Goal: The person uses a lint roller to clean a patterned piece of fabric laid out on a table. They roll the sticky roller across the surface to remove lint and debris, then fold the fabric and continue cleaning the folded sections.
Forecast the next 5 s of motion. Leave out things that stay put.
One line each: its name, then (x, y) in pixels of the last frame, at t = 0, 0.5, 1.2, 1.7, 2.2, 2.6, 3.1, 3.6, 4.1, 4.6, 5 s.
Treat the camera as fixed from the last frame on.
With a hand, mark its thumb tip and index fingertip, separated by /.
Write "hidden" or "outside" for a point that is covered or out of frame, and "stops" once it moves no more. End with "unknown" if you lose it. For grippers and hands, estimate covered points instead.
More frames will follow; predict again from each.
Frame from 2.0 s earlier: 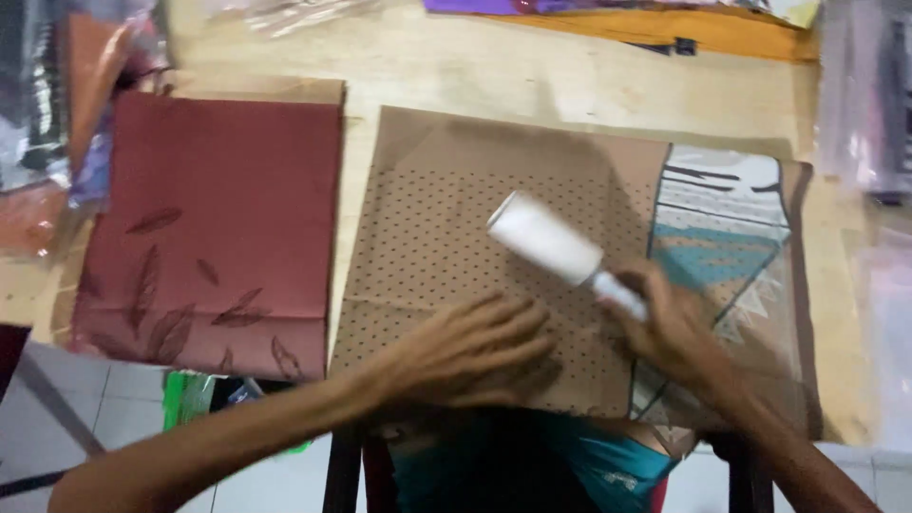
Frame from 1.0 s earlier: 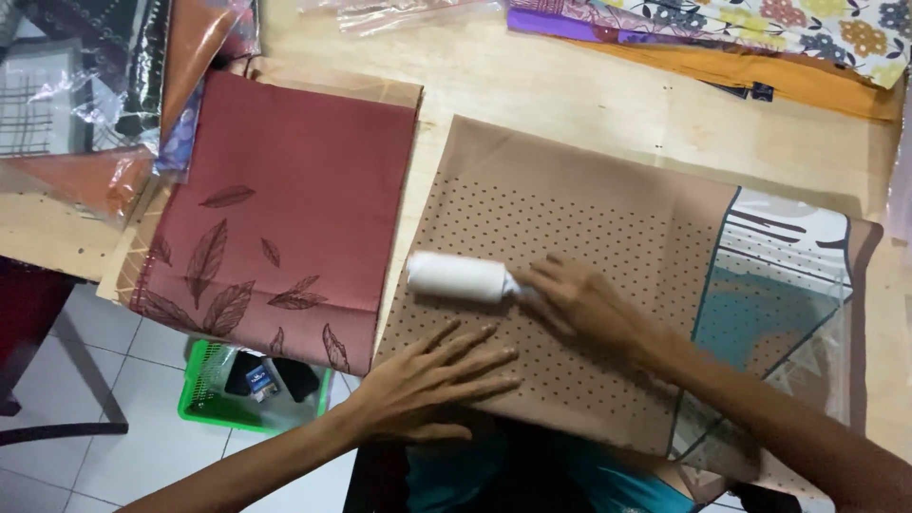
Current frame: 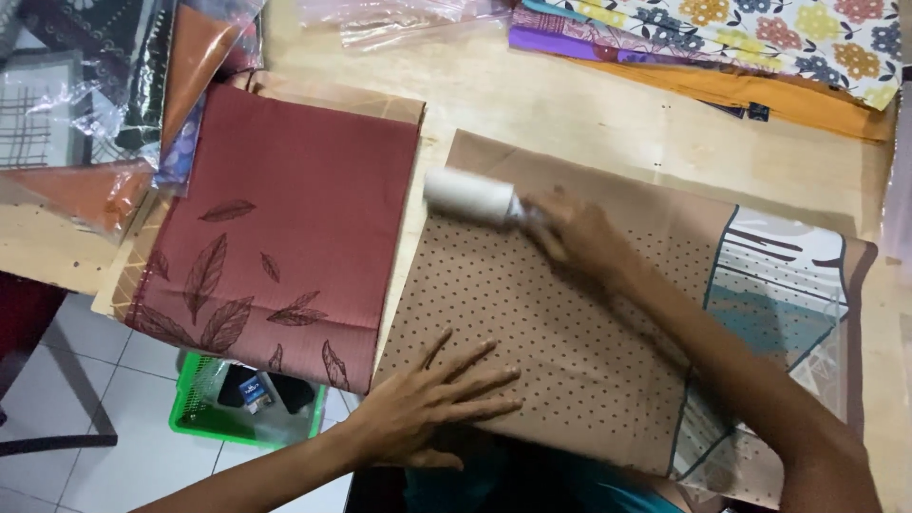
white lint roller: (479, 200) (528, 304) (593, 152) (561, 343) (618, 166) (600, 339) (629, 203) (625, 264) (633, 241) (680, 244) (625, 314)
left hand: (463, 479)/(522, 402) (461, 476)/(520, 404) (462, 476)/(519, 402) (494, 486)/(559, 426) (486, 486)/(560, 428) (539, 492)/(621, 459) (530, 485)/(613, 450) (529, 490)/(615, 446) (519, 504)/(616, 451) (561, 506)/(621, 442) (535, 479)/(610, 419)
right hand: (525, 217)/(514, 212) (603, 326)/(579, 299) (628, 190)/(631, 172) (621, 371)/(602, 347) (654, 207)/(655, 189) (676, 361)/(657, 331) (668, 232)/(662, 208) (682, 304)/(675, 274) (678, 273)/(670, 244) (727, 295)/(722, 259) (682, 343)/(668, 318)

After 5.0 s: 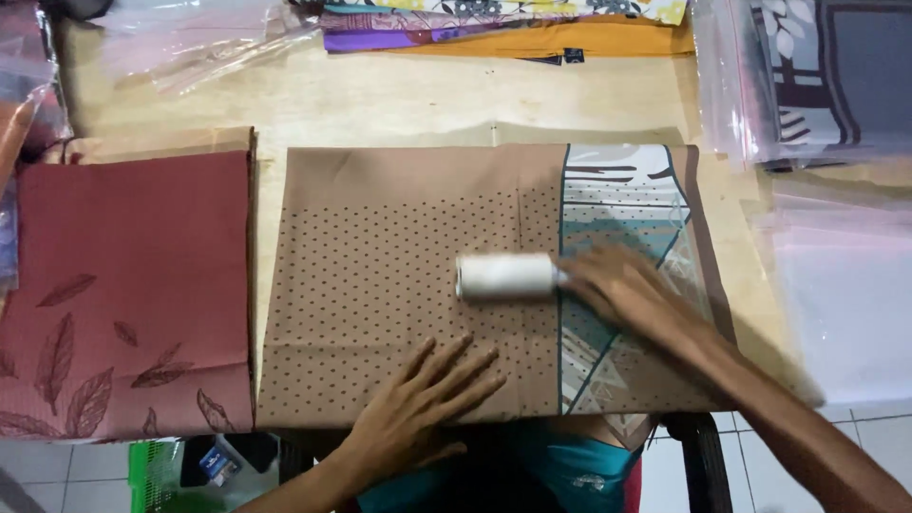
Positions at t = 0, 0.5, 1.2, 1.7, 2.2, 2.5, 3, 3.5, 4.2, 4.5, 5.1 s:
white lint roller: (516, 276) (521, 170) (532, 189) (540, 186) (543, 183) (552, 187) (556, 257) (557, 267) (560, 150) (575, 167) (506, 190)
left hand: (469, 459)/(505, 379) (491, 454)/(501, 354) (502, 319)/(494, 224) (502, 325)/(494, 224) (496, 339)/(517, 216) (496, 339)/(514, 214) (494, 337)/(508, 215) (494, 337)/(510, 213) (491, 337)/(519, 247) (483, 344)/(521, 247) (455, 220)/(450, 162)
right hand: (571, 287)/(553, 268) (561, 198)/(558, 178) (537, 242)/(573, 204) (541, 242)/(580, 199) (549, 247)/(585, 199) (569, 236)/(588, 207) (599, 277)/(595, 260) (602, 275)/(597, 267) (598, 170)/(600, 153) (615, 204)/(615, 187) (532, 251)/(519, 237)

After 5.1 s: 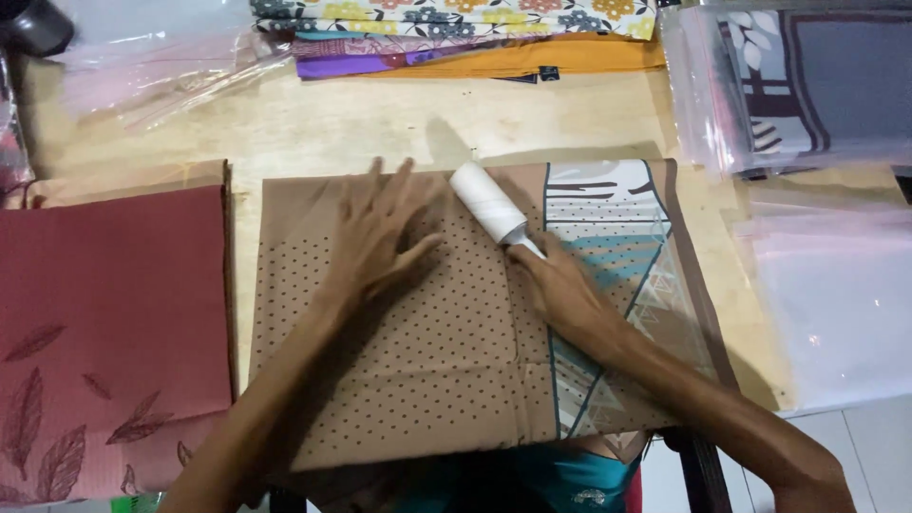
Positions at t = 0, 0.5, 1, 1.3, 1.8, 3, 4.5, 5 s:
white lint roller: (493, 208) (631, 163) (651, 85) (635, 91) (700, 4) (911, 417) outside outside
brown dotted patterned fabric: (484, 308) (484, 308) (494, 306) (489, 305) (486, 274) (517, 448) (499, 394) (500, 381)
left hand: (442, 240)/(434, 181) (431, 242)/(422, 182) (350, 194)/(336, 164) (298, 186)/(293, 187) (234, 51)/(229, 60) (347, 469)/(316, 421) outside outside
right hand: (522, 269)/(509, 255) (627, 216)/(620, 215) (633, 162)/(634, 139) (641, 165)/(635, 143) (664, 44)/(670, 38) (831, 364)/(827, 395) outside outside

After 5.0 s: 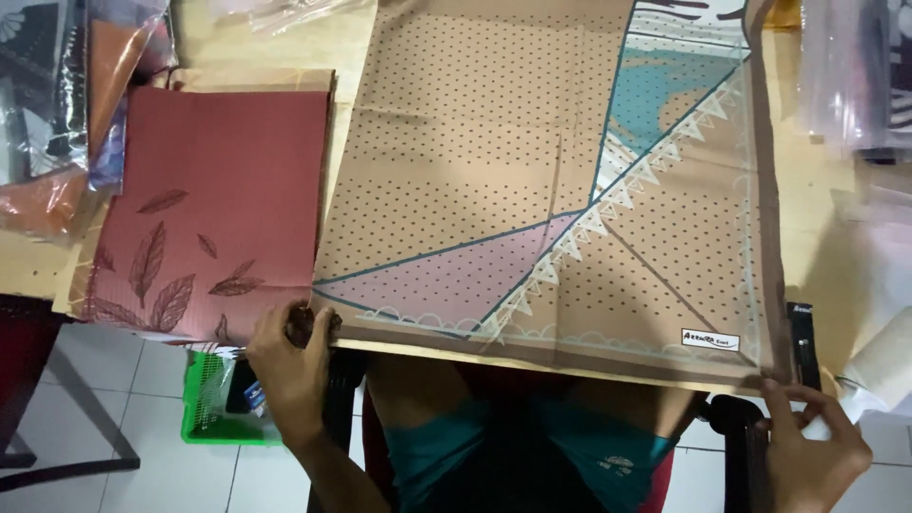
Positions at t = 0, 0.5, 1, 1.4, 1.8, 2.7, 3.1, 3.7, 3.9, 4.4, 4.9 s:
white lint roller: (881, 370) outside outside (910, 363) outside (409, 222) (421, 115) (393, 142) (391, 169) (371, 373) (520, 325)
brown dotted patterned fabric: (553, 171) (562, 160) (558, 156) (562, 161) (567, 158) (558, 159) (558, 159) (558, 159) (563, 164) (543, 158) (543, 173)
left hand: (327, 309)/(312, 305) (334, 309)/(313, 303) (333, 306)/(315, 305) (332, 315)/(314, 292) (332, 305)/(308, 292) (439, 321)/(416, 276) (441, 319)/(419, 270) (416, 77)/(424, 70) (408, 125)/(430, 100) (392, 121)/(424, 98) (464, 153)/(465, 110)
right hand: (773, 376)/(781, 387) (794, 375)/(808, 373) (792, 376)/(800, 381) (795, 378)/(804, 378) (826, 387)/(826, 375) (466, 237)/(456, 216) (465, 132)/(466, 120) (429, 160)/(435, 146) (436, 190)/(440, 180) (448, 369)/(423, 354) (555, 417)/(562, 367)

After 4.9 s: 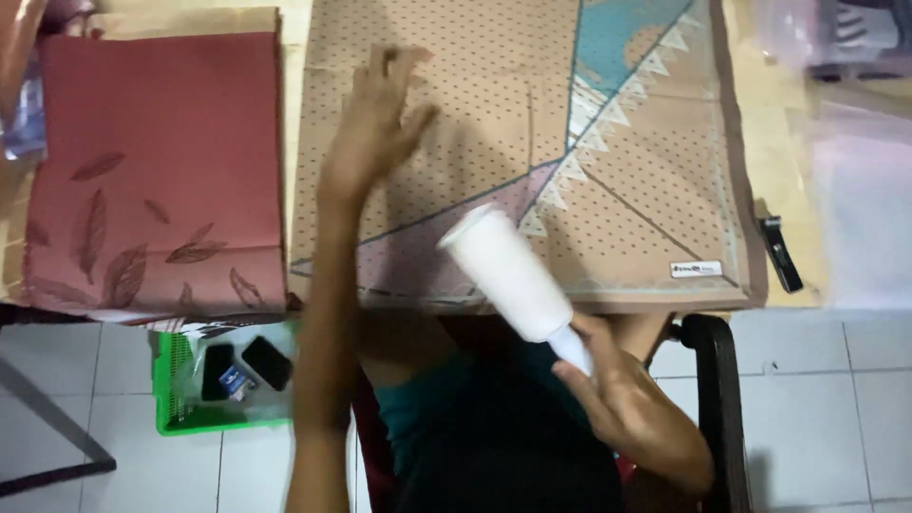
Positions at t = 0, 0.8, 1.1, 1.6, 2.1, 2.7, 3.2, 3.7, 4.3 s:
white lint roller: (513, 281) (740, 264) (739, 277) (726, 271) (569, 277) (833, 325) (691, 263) (837, 253) (831, 250)
brown dotted patterned fabric: (520, 114) (520, 114) (520, 114) (520, 114) (520, 114) (520, 114) (520, 114) (501, 107) (489, 110)
left hand: (433, 112)/(429, 65) (547, 270)/(539, 207) (550, 282)/(540, 207) (555, 284)/(541, 206) (554, 284)/(542, 207) (556, 286)/(541, 207) (555, 287)/(539, 212) (643, 134)/(689, 103) (665, 84)/(679, 84)
right hand: (560, 364)/(558, 316) (715, 345)/(691, 326) (694, 372)/(675, 357) (706, 351)/(684, 337) (584, 356)/(566, 353) (778, 396)/(760, 376) (662, 330)/(654, 320) (713, 286)/(741, 288) (732, 298)/(737, 299)

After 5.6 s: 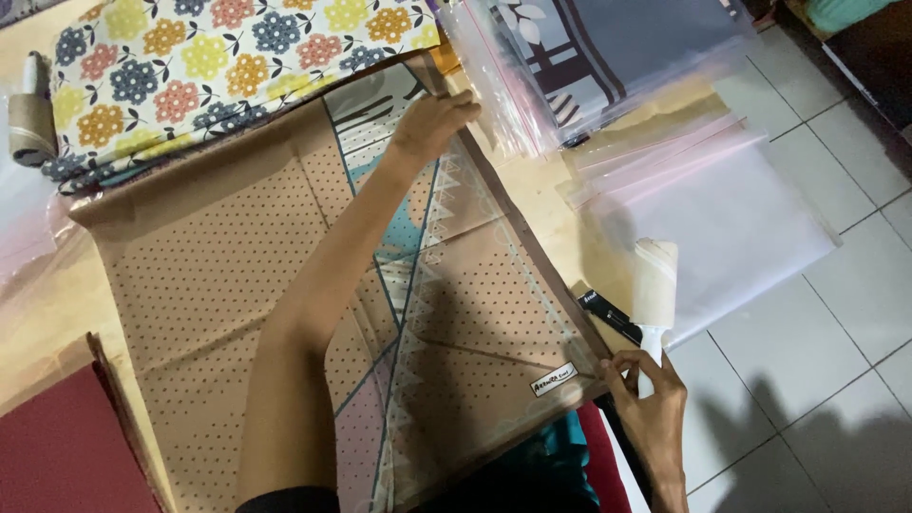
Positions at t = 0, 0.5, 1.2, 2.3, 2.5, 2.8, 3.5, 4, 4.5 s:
white lint roller: (654, 292) (656, 298) (671, 301) (695, 326) (568, 346) (464, 411) (643, 356) (400, 352) (405, 336)
brown dotted patterned fabric: (328, 299) (331, 297) (331, 287) (335, 293) (344, 329) stops
left hand: (434, 126)/(474, 116) (412, 82)/(458, 68) (406, 68)/(427, 53) (484, 290)/(481, 240) (437, 404)/(405, 338) (437, 466)/(398, 389) (437, 463)/(394, 388) (440, 455)/(393, 379) (383, 341)/(354, 288)
right hand: (604, 368)/(608, 368) (606, 372)/(611, 373) (609, 369)/(614, 372) (636, 394)/(621, 384) (574, 435)/(566, 419) (504, 490)/(485, 486) (634, 429)/(616, 429) (434, 421)/(414, 414) (437, 396)/(432, 389)

